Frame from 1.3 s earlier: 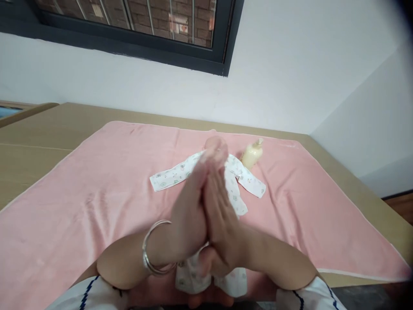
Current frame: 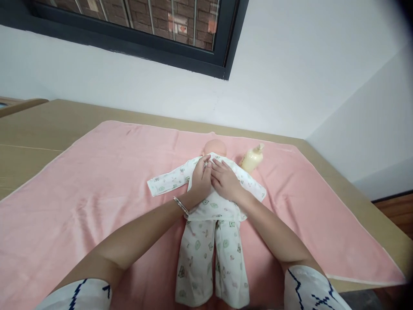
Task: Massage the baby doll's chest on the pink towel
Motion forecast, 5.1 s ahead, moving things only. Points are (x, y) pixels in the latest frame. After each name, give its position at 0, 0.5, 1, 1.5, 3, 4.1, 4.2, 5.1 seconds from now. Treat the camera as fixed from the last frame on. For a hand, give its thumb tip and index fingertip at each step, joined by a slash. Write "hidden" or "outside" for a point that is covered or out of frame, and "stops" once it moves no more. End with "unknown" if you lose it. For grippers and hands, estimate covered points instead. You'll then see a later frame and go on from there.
left hand: (209, 163)/(211, 157) (210, 166)/(213, 158) (218, 171)/(222, 165) (212, 169)/(214, 161) (211, 166)/(211, 165) (214, 168)/(211, 161) (213, 167)/(210, 161) (216, 174)/(216, 165)
right hand: (211, 177)/(204, 167) (215, 171)/(211, 163) (220, 169)/(216, 160) (218, 172)/(213, 164) (219, 177)/(214, 166) (218, 172)/(220, 162) (218, 174)/(219, 164) (223, 166)/(222, 157)

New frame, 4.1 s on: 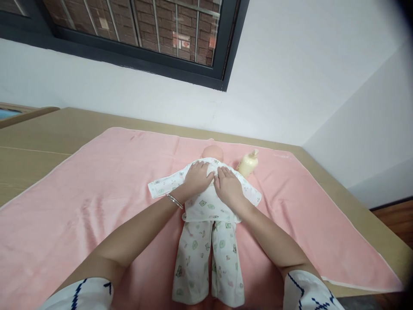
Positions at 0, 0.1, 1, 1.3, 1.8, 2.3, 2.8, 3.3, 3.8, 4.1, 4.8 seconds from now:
left hand: (211, 172)/(209, 166) (211, 171)/(209, 165) (214, 177)/(214, 169) (209, 170)/(207, 164) (210, 170)/(209, 162) (213, 173)/(212, 165) (213, 184)/(214, 175) (211, 172)/(209, 164) (212, 174)/(212, 166) (211, 174)/(212, 166) (209, 173)/(209, 163)

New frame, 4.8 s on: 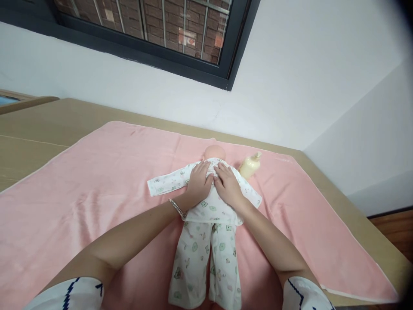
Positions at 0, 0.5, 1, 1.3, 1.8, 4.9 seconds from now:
baby doll in white patterned pajamas: (211, 209) (210, 210) (224, 210) stops
left hand: (211, 173)/(211, 163) (211, 174)/(213, 165) (238, 178)/(239, 168) (243, 150)/(253, 156) (226, 158)/(235, 162) (226, 206)/(235, 191)
right hand: (216, 177)/(212, 167) (218, 177)/(215, 164) (256, 156)/(256, 144) (257, 163)/(253, 150) (257, 155)/(252, 151) outside/(144, 264)

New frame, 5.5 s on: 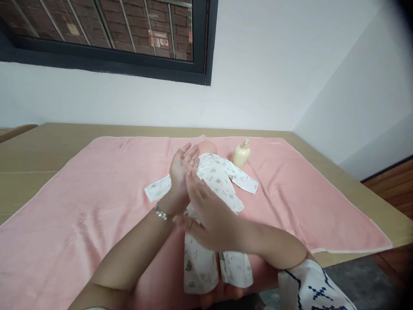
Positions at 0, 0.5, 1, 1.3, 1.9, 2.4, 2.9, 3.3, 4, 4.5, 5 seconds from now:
baby doll in white patterned pajamas: (216, 196) (211, 202) stops
left hand: (181, 150)/(194, 144) (195, 161)/(197, 157) (195, 160)/(196, 156) (199, 163)/(200, 160) (204, 167)/(203, 162) (206, 174)/(204, 165) (207, 173)/(207, 169) (201, 166)/(200, 166) (202, 167)/(203, 163) stops
right hand: (174, 221)/(182, 169) (202, 170)/(195, 162) (202, 169)/(198, 161) (203, 175)/(203, 162) (208, 166)/(211, 159) (211, 164)/(213, 157) (211, 164)/(211, 157) (209, 168)/(208, 165) (210, 165)/(211, 160) (210, 169)/(211, 161) (213, 166)/(212, 161)

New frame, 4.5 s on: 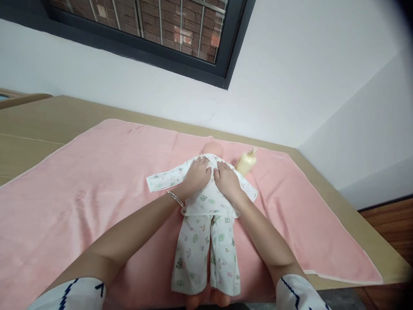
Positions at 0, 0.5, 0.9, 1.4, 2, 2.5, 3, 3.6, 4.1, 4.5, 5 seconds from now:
right hand: (215, 170)/(216, 162) (217, 168)/(217, 162) (217, 168)/(214, 161) (217, 168)/(217, 159) (218, 167)/(215, 164) (218, 171)/(214, 173) (216, 171)/(213, 170) (217, 169)/(215, 161) (216, 169)/(214, 161) (216, 169)/(214, 160) (215, 172)/(214, 166)

